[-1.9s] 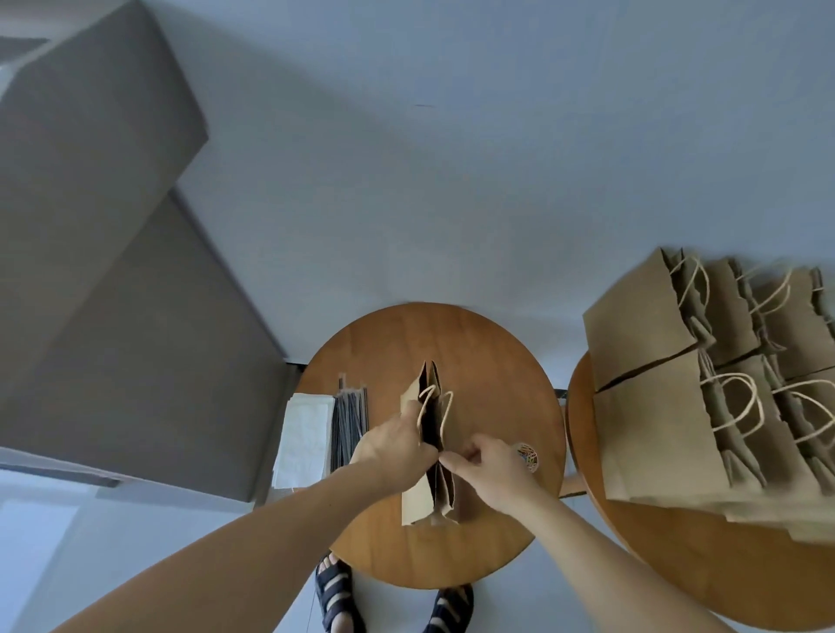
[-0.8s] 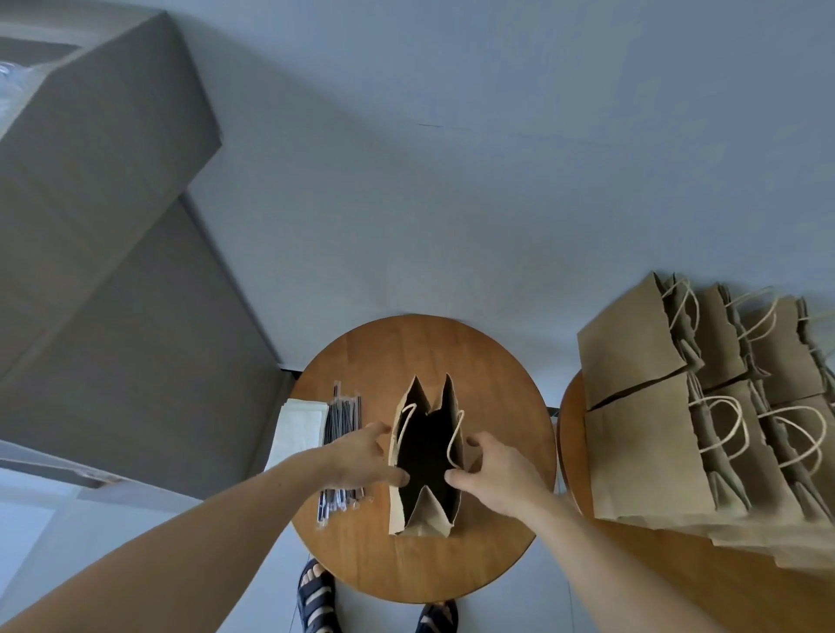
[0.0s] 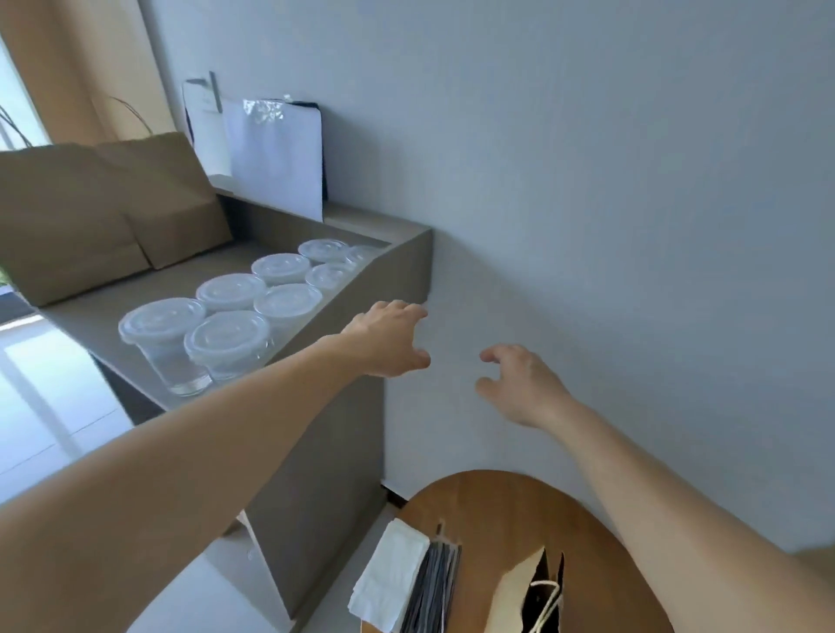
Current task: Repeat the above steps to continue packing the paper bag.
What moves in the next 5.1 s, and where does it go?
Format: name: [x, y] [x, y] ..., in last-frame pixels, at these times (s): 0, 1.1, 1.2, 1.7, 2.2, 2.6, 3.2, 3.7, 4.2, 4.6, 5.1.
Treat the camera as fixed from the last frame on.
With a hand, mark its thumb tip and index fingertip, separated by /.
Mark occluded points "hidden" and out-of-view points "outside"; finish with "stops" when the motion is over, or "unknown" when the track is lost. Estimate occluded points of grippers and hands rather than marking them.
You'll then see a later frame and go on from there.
brown paper bag: [528, 600] [528, 600] [528, 600] [528, 600] [528, 600] [528, 600] outside outside outside outside outside
clear lidded plastic cup: [170, 343] [126, 330] [112, 316] [294, 223] [556, 456] [580, 520] [573, 541] outside outside hidden hidden
left hand: [423, 353]/[424, 305] [104, 287]/[104, 253] [105, 272]/[106, 239] [251, 224]/[252, 191] [503, 442]/[509, 399] [519, 589]/[526, 533] [511, 598]/[503, 606] [514, 600]/[510, 598] [499, 601]/[498, 606] [504, 596]/[503, 602] [499, 615]/[513, 560]
right hand: [477, 378]/[483, 352] [139, 355]/[126, 301] [129, 339]/[121, 284] [297, 235]/[310, 165] [540, 463]/[557, 390] [567, 525]/[590, 464] [561, 561]/[584, 490] outside/[553, 579] outside/[528, 604] outside/[523, 620] [569, 528]/[565, 536]

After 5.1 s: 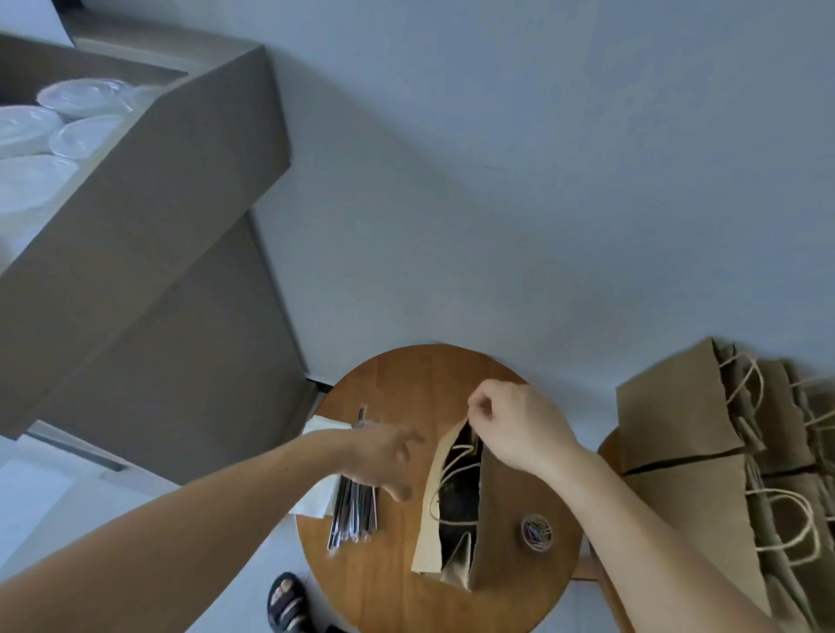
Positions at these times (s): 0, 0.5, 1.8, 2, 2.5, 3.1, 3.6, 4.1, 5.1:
brown paper bag: [450, 506] [450, 506] [450, 506] [450, 506] [450, 506] [450, 506] [450, 506] [450, 506] [458, 525]
white paper napkin: [320, 470] [320, 470] [315, 465] [315, 459] [319, 460] [332, 428] [356, 377] [440, 354] [490, 418]
wrapped black straw: hidden hidden hidden hidden [372, 468] [362, 431] [350, 385] [433, 353] [479, 416]
left hand: [411, 497]/[425, 439] [299, 422]/[304, 413] [293, 441]/[297, 435] [298, 442]/[298, 434] [310, 443]/[315, 447] [319, 418]/[320, 430] [356, 377]/[354, 381] [435, 344]/[442, 344] [435, 511]/[428, 503]
right hand: [473, 405]/[470, 412] [341, 430]/[345, 445] [332, 442]/[334, 451] [326, 446]/[331, 449] [366, 462]/[373, 467] [361, 434]/[358, 437] [347, 388]/[357, 391] [426, 365]/[434, 361] [477, 426]/[479, 434]

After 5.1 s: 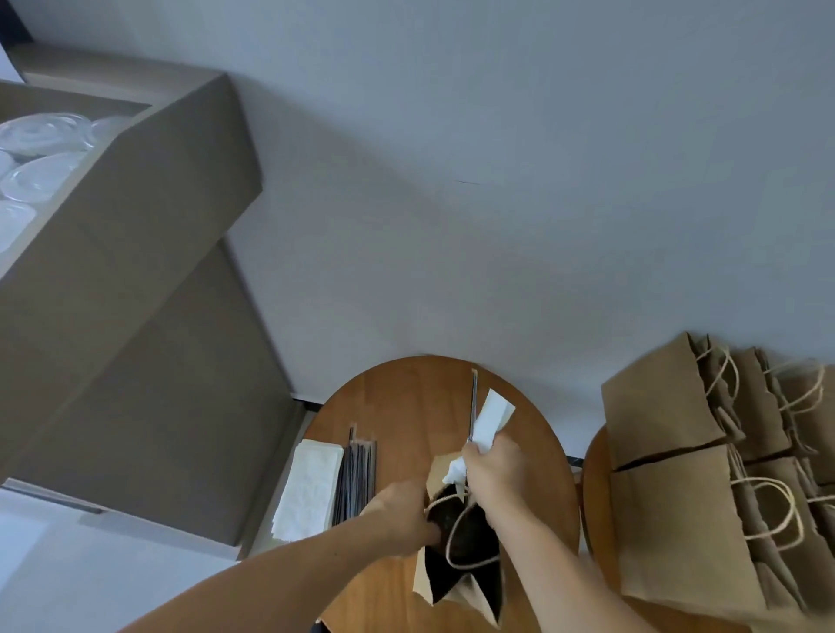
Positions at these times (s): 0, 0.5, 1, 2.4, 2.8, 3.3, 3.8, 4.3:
brown paper bag: [459, 542] [475, 528] [475, 522] [458, 525] [466, 521] [470, 492] [477, 492] [478, 492]
white paper napkin: [483, 431] [453, 492] [445, 528] hidden hidden hidden hidden hidden
wrapped black straw: [472, 431] [447, 504] [452, 528] hidden hidden hidden hidden hidden
left hand: [435, 531]/[427, 523] [417, 491]/[417, 523] [414, 495]/[413, 517] [447, 507]/[435, 530] [451, 487]/[454, 502] [453, 445]/[442, 466] stops
right hand: [470, 441]/[473, 448] [452, 513]/[449, 525] [451, 512]/[453, 513] [490, 488]/[485, 456] [495, 475]/[491, 469] [544, 442]/[536, 440] [536, 532]/[544, 542] [538, 533]/[543, 546]

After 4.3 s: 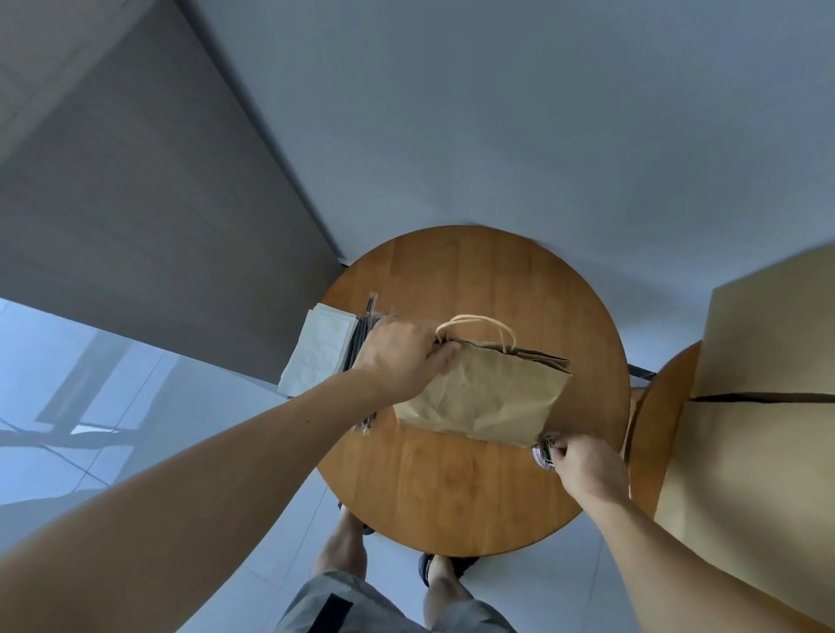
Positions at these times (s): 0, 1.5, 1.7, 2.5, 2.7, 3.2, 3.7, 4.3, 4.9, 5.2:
brown paper bag: [484, 392] [468, 398] [456, 395] [457, 397] [456, 395] [458, 398] [456, 397] [467, 393] [455, 389] [388, 346]
yellow paper clip: hidden [543, 377] [480, 342] [478, 338] [472, 343] [471, 349] [470, 352] [476, 354] [458, 328] [401, 243]
left hand: [452, 338]/[431, 357] [455, 335]/[434, 355] [455, 333]/[435, 352] [459, 332]/[464, 341] [457, 332]/[461, 341] [457, 336]/[458, 344] [460, 338]/[457, 350] [396, 382]/[393, 338] [357, 357]/[369, 358] [254, 295]/[264, 319]
right hand: [559, 447]/[562, 461] [551, 392]/[545, 385] [491, 348]/[484, 337] [479, 332]/[479, 329] [477, 341]/[478, 337] [473, 348]/[478, 342] [475, 353]/[480, 348] [542, 398]/[563, 338] [537, 336]/[539, 349] [523, 257]/[524, 285]

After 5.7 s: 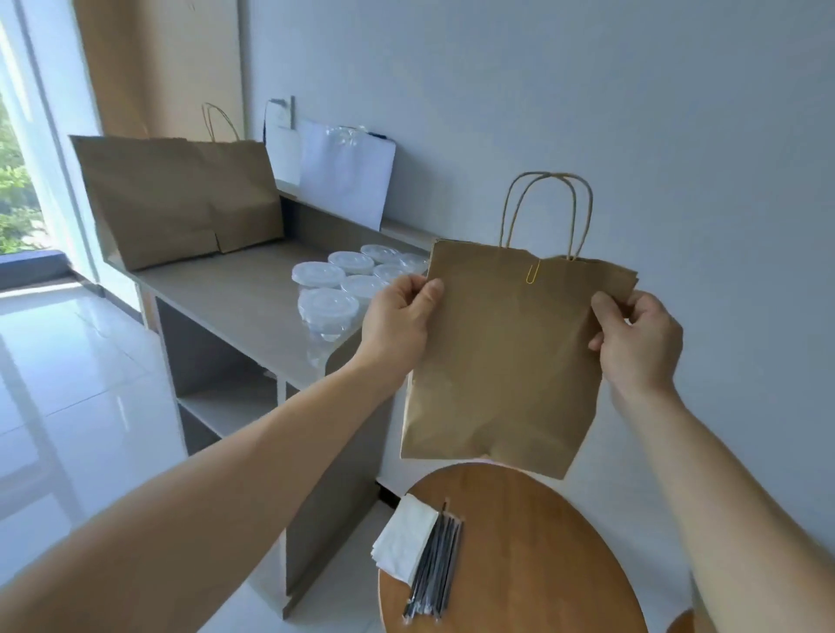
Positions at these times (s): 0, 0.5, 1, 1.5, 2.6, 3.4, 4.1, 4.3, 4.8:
brown paper bag: [511, 359] [328, 237] [246, 157] [236, 172] [238, 189] [226, 170] hidden hidden hidden
yellow paper clip: [532, 271] [352, 117] [247, 70] [252, 122] hidden hidden hidden hidden hidden
left hand: [437, 281]/[441, 301] [228, 128]/[242, 147] [154, 77]/[161, 93] [189, 127]/[193, 139] [216, 168]/[202, 171] [297, 178]/[300, 158] [502, 350]/[517, 320] [545, 404]/[560, 375] [630, 503]/[643, 481]
right hand: [602, 291]/[603, 302] [432, 146]/[432, 154] [314, 91]/[315, 98] [298, 133]/[294, 138] [290, 167]/[288, 172] [305, 174]/[325, 169] [525, 360]/[545, 359] [563, 415]/[580, 418] [680, 562]/[704, 574]

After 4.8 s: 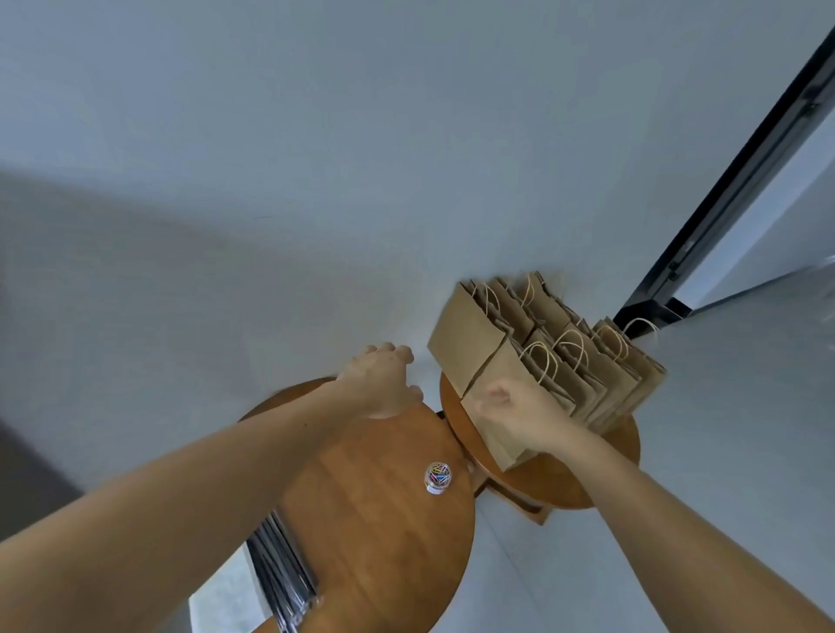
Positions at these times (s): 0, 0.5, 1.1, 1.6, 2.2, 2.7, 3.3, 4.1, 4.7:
brown paper bag: [511, 407] [519, 400] [523, 407] [371, 441] [353, 452] [371, 432] [367, 421] [367, 421] hidden
left hand: [417, 386]/[409, 352] [462, 385]/[448, 364] [448, 396]/[430, 375] [344, 444]/[325, 431] [370, 463]/[333, 457] [298, 481]/[302, 493] [354, 473]/[309, 458] [99, 336]/[28, 293] unknown
right hand: [476, 404]/[484, 391] [544, 388]/[561, 393] [516, 369]/[527, 375] [382, 417]/[388, 423] [373, 453]/[384, 456] [404, 433]/[413, 435] [381, 442]/[383, 419] [197, 312]/[188, 283] outside

